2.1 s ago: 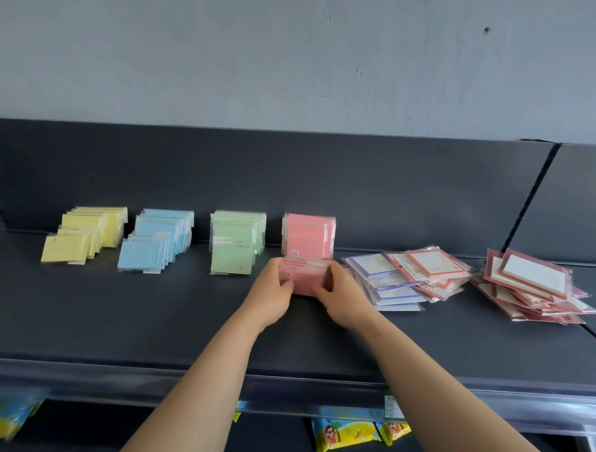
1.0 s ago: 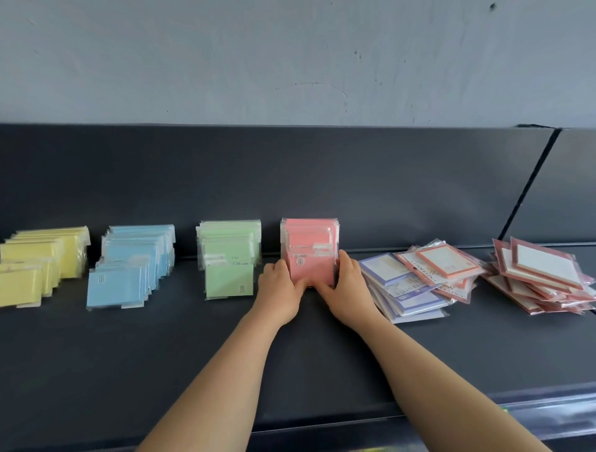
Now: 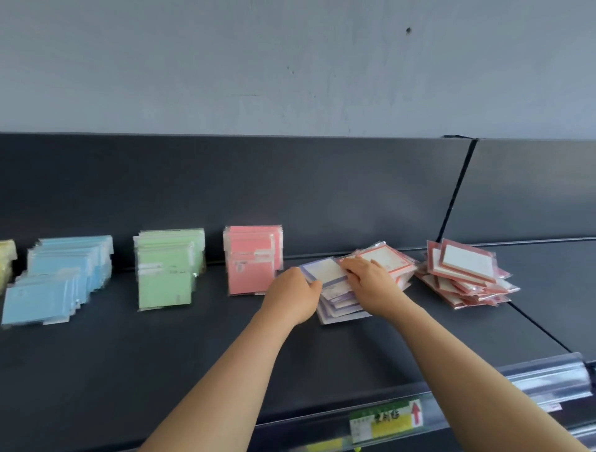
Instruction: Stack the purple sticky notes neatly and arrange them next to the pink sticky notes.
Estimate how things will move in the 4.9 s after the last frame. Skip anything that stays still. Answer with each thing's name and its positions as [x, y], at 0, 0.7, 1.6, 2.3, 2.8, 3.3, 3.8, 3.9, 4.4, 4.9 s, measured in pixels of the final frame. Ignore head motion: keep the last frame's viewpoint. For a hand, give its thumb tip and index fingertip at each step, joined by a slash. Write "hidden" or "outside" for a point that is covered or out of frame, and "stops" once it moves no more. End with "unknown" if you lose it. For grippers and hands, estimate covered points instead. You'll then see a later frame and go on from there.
stack of purple sticky notes: [335, 289] [346, 282] [355, 290] [352, 314] [341, 314] [343, 303] [344, 310] [338, 298] [323, 295] [298, 304]
stack of orange sticky notes: [386, 264] [404, 259] [410, 264] stops
left hand: [316, 278]/[303, 286] [337, 280]/[326, 267] [340, 284]/[322, 252] [341, 309]/[323, 288] [321, 308]/[312, 292] [319, 288]/[307, 273] [329, 333]/[317, 326] [320, 312]/[320, 296] [315, 304]/[299, 283] [259, 296]/[259, 301]
right hand: [354, 271]/[341, 273] [375, 273]/[365, 258] [357, 301]/[357, 276] [372, 299]/[376, 276] [354, 302]/[360, 276] [373, 279]/[369, 275] [394, 284]/[402, 258] [389, 291]/[399, 251] [358, 291]/[353, 287] [353, 311]/[371, 314]

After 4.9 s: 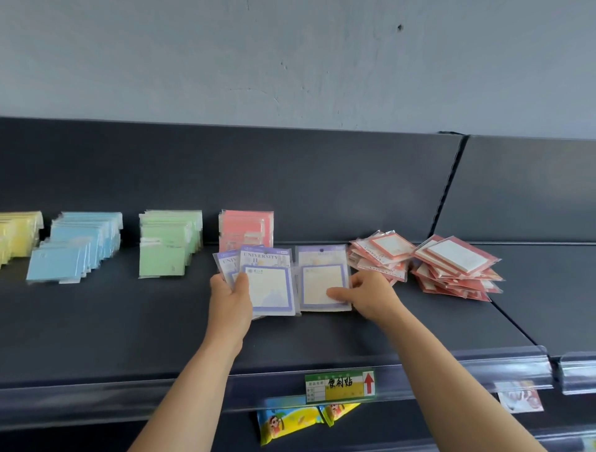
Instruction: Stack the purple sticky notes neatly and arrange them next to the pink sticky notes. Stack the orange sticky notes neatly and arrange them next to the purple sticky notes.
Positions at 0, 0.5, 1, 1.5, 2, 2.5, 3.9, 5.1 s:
stack of purple sticky notes: [275, 281] [280, 278] [256, 277] [301, 264] [316, 266] [313, 229] [310, 224] [310, 225]
stack of orange sticky notes: [383, 254] [383, 254] [383, 254] [383, 254] [383, 254] [383, 254] [383, 254] [400, 253]
stack of red sticky notes: [456, 267] [456, 267] [456, 267] [456, 267] [456, 267] [456, 267] [456, 267] [474, 251]
left hand: [240, 270]/[241, 275] [278, 279]/[253, 261] [250, 278]/[235, 274] [295, 269]/[284, 253] [307, 277]/[292, 245] [298, 241]/[295, 227] [305, 231]/[287, 216] [390, 256]/[354, 258]
right hand: [328, 292]/[345, 296] [310, 280]/[316, 289] [314, 289]/[348, 275] [306, 283]/[317, 265] [327, 291]/[325, 257] [332, 246]/[327, 225] [327, 236]/[334, 212] [440, 269]/[439, 240]

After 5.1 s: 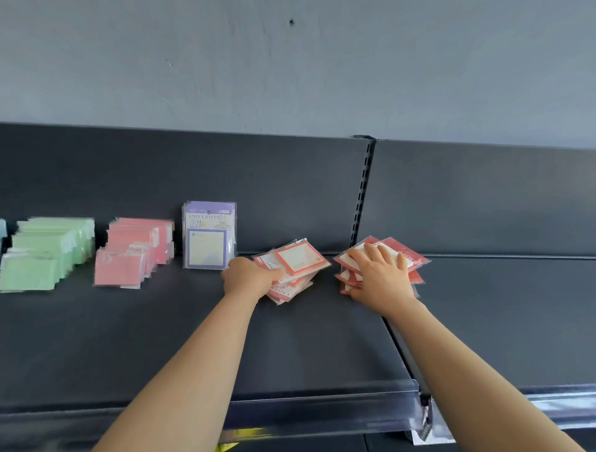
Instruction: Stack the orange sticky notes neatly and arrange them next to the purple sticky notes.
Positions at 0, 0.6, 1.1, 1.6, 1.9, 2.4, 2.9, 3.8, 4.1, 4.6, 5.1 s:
stack of orange sticky notes: [292, 267] [282, 271] [259, 298] [215, 305] [213, 305] [224, 288] [196, 300] [203, 294] [180, 306] [181, 310] [178, 306]
left hand: [287, 270]/[254, 271] [276, 281]/[256, 279] [233, 282]/[206, 269] [197, 314]/[203, 302] [193, 311]/[193, 299] [205, 286]/[210, 270] [176, 303]/[181, 287] [199, 304]/[202, 283] [159, 310]/[161, 291] [158, 311]/[158, 284] [157, 306]/[154, 277]
right hand: [342, 285]/[346, 252] [290, 259]/[304, 252] [270, 303]/[290, 282] [271, 296]/[281, 278] [264, 312]/[276, 279] [255, 258]/[251, 265] [251, 316]/[263, 288] [253, 285]/[245, 291] [250, 321]/[275, 286] [273, 312]/[280, 296] [288, 305]/[284, 297]

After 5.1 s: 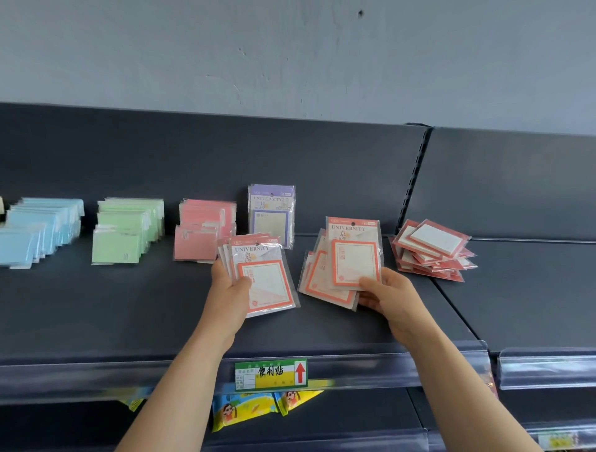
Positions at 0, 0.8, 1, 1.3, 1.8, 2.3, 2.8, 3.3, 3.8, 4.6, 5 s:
stack of orange sticky notes: [262, 277] [265, 269] [261, 271] [262, 272] [262, 272] [265, 273] [291, 280] [330, 260] [333, 258] [329, 222] [330, 221]
left hand: [246, 275]/[238, 251] [259, 270]/[238, 253] [252, 272]/[234, 256] [251, 273]/[235, 258] [253, 273]/[236, 259] [256, 272]/[239, 255] [275, 276]/[261, 250] [330, 266]/[307, 221] [325, 273]/[315, 245] [321, 232]/[298, 215] [324, 231]/[302, 216]
right hand: [360, 277]/[355, 270] [330, 270]/[351, 261] [309, 290]/[325, 264] [321, 292]/[338, 261] [333, 313]/[343, 283] [320, 313]/[339, 263] [334, 289]/[346, 242] [331, 267]/[338, 242] [344, 282]/[344, 257] [333, 240]/[342, 225] [327, 242]/[344, 223]

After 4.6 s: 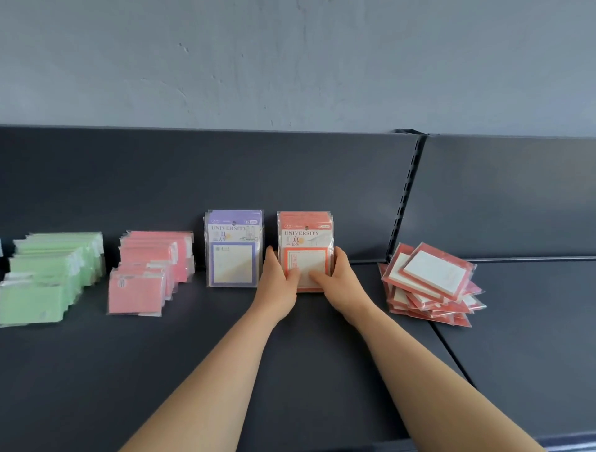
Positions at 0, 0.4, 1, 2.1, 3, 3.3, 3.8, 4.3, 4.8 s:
stack of red sticky notes: [431, 283] [431, 283] [431, 283] [397, 297] [407, 315] [377, 298] [356, 305] [353, 307] [365, 308]
left hand: [296, 264]/[269, 243] [299, 265]/[274, 244] [374, 268]/[352, 247] [387, 316]/[383, 294] [404, 315]/[390, 303] [371, 302]/[360, 290] [353, 305]/[348, 294] [351, 306]/[342, 295] [350, 306]/[346, 298]
right hand: [310, 275]/[321, 254] [302, 279]/[324, 252] [450, 272]/[467, 253] [455, 300]/[444, 288] [454, 309]/[453, 289] [451, 297]/[439, 287] [443, 295]/[434, 303] [421, 323]/[398, 253] [462, 267]/[467, 263]

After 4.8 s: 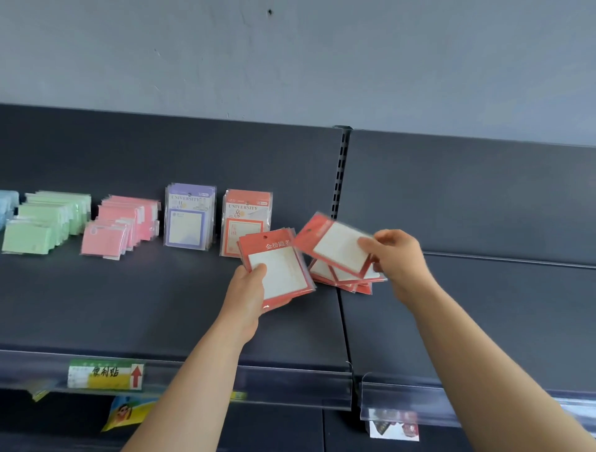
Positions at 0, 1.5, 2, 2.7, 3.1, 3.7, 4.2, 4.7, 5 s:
stack of red sticky notes: [277, 268] [286, 275] [300, 272] [302, 268] [310, 271] [291, 274] [298, 269] [274, 268] [274, 270]
left hand: [262, 264]/[265, 260] [277, 269]/[262, 264] [289, 261]/[281, 259] [290, 258]/[295, 255] [299, 258]/[297, 260] [277, 261]/[282, 260] [277, 259]/[268, 260] [276, 269]/[255, 257] [278, 270]/[261, 257]
right hand: [361, 241]/[369, 239] [329, 280]/[343, 250] [353, 291]/[352, 266] [360, 265]/[351, 261] [357, 284]/[343, 292] [351, 277]/[362, 261] [343, 277]/[364, 249] [327, 268]/[356, 256] [319, 285]/[354, 235]

